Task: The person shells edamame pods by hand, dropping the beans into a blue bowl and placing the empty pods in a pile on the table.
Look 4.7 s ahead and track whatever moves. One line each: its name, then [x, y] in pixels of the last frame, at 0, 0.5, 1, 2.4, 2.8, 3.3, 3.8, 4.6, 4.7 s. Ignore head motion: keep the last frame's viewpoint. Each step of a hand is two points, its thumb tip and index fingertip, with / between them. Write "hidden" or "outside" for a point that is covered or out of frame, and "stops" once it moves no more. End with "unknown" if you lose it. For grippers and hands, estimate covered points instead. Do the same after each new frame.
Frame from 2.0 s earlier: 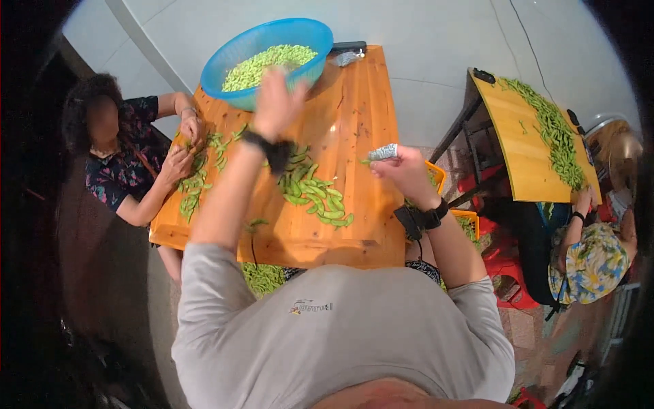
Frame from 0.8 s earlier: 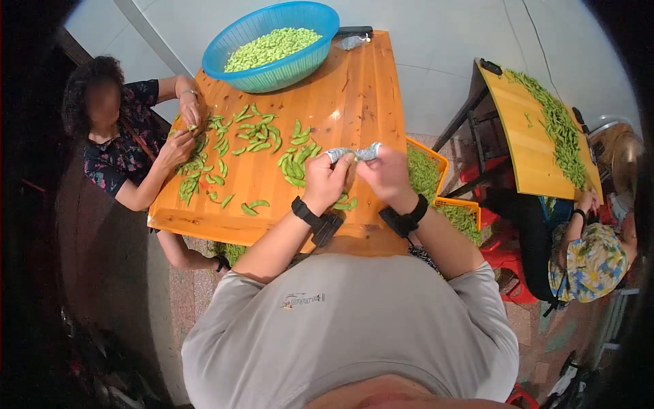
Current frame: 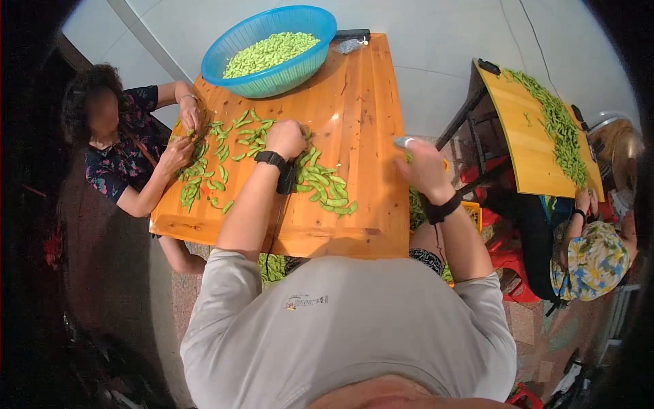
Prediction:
green edamame pod: [306, 137] [327, 134] [341, 154] [357, 160] [412, 152] hidden hidden hidden hidden
green edamame pod: hidden hidden hidden hidden hidden hidden [343, 153] [362, 158] [359, 159]
left hand: [302, 138]/[298, 134] [329, 137]/[332, 139] [341, 156]/[345, 157] [354, 163]/[364, 167] [315, 145]/[308, 141] [316, 138]/[307, 136] [313, 124]/[321, 127] [361, 162]/[367, 168] [363, 164]/[366, 173]
right hand: [399, 157]/[402, 144] [332, 133]/[333, 128] [351, 156]/[350, 146] [356, 164]/[359, 157] [413, 153]/[411, 143] [324, 158]/[324, 156] [347, 161]/[349, 152] [372, 160]/[367, 153] [370, 160]/[364, 155]

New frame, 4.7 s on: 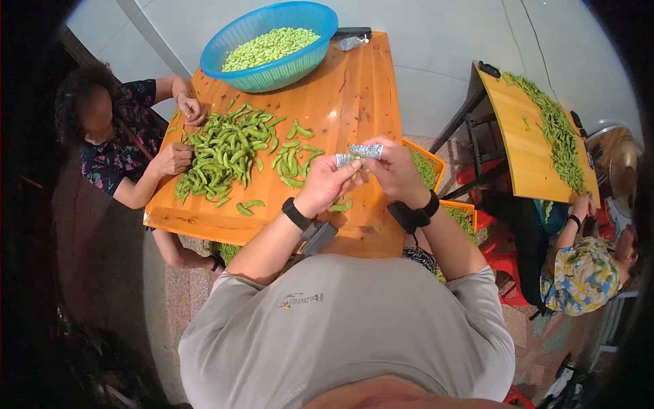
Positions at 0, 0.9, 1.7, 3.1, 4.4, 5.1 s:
green edamame pod: [355, 157] [339, 151] [345, 155] [340, 147] [337, 157] [349, 148]
left hand: [358, 162]/[362, 171] [339, 155]/[342, 156] [342, 154]/[349, 154] [335, 155]/[344, 155] [334, 156]/[343, 159] [335, 163]/[341, 164]
right hand: [366, 159]/[360, 153] [352, 159]/[357, 154] [352, 149]/[358, 150] [339, 154]/[337, 143] [345, 158]/[352, 157] [359, 148]/[363, 150]

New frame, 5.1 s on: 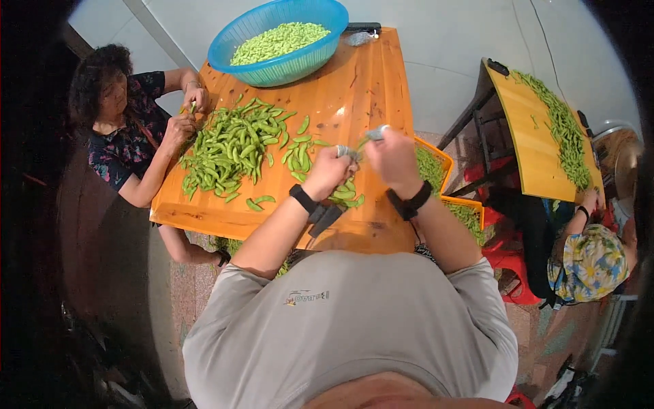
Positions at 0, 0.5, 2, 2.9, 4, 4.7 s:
green edamame pod: hidden hidden [356, 146] [351, 160] [341, 144] [345, 146]
left hand: [347, 158]/[354, 160] [301, 145]/[306, 143] [352, 144]/[349, 152] [346, 152]/[354, 161] [338, 141]/[346, 149] [339, 148]/[345, 144]
right hand: [372, 143]/[376, 146] [420, 184]/[412, 175] [365, 135]/[360, 133] [361, 156]/[359, 152] [354, 152]/[355, 145] [355, 152]/[358, 145]

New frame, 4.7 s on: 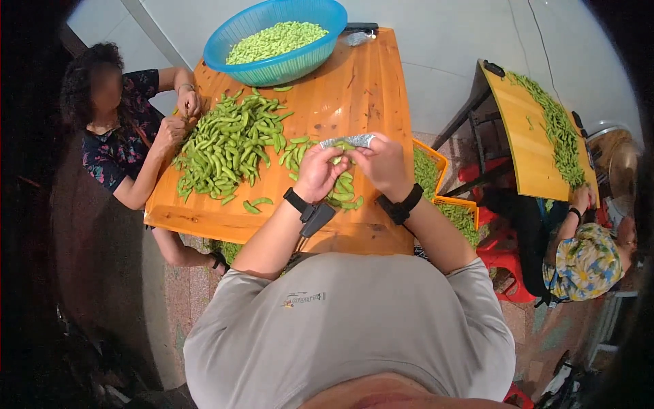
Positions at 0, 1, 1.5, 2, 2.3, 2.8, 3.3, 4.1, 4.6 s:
green edamame pod: [343, 146] [331, 151] [339, 145] [336, 148] [334, 148] [330, 152] [336, 153] [348, 154] [345, 161]
left hand: [337, 149]/[343, 144] [327, 138]/[332, 141] [339, 147]/[345, 150] [331, 150]/[337, 153] [331, 151]/[339, 153] [328, 156]/[333, 159] [331, 155]/[334, 157] [345, 154]/[347, 160] [344, 155]/[348, 164]
right hand: [354, 152]/[357, 145] [345, 160]/[348, 150] [355, 150]/[358, 142] [349, 157]/[349, 149] [349, 153]/[350, 145] [346, 159]/[347, 154] [349, 159]/[353, 157] [357, 156]/[362, 156] [363, 164]/[361, 161]

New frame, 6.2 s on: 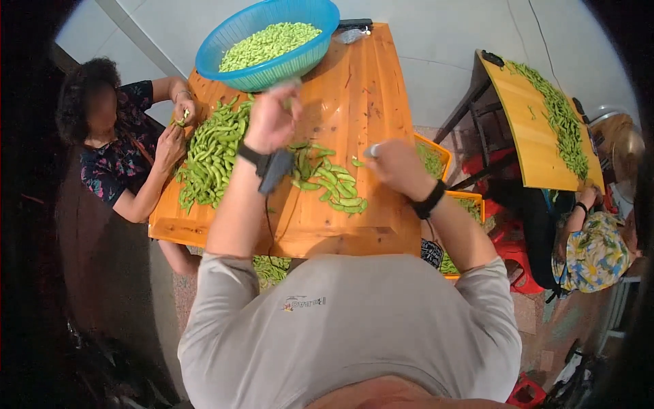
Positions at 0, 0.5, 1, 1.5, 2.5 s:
short green edamame pod: [357, 162] [366, 144] [356, 150] [359, 152] hidden
left hand: [289, 84]/[294, 83] [322, 84]/[319, 68] [347, 145]/[348, 158] [356, 154]/[358, 155] [300, 129]/[304, 128]
right hand: [374, 161]/[379, 158] [372, 146]/[370, 145] [361, 153]/[356, 149] [366, 156]/[367, 154] [398, 143]/[400, 142]

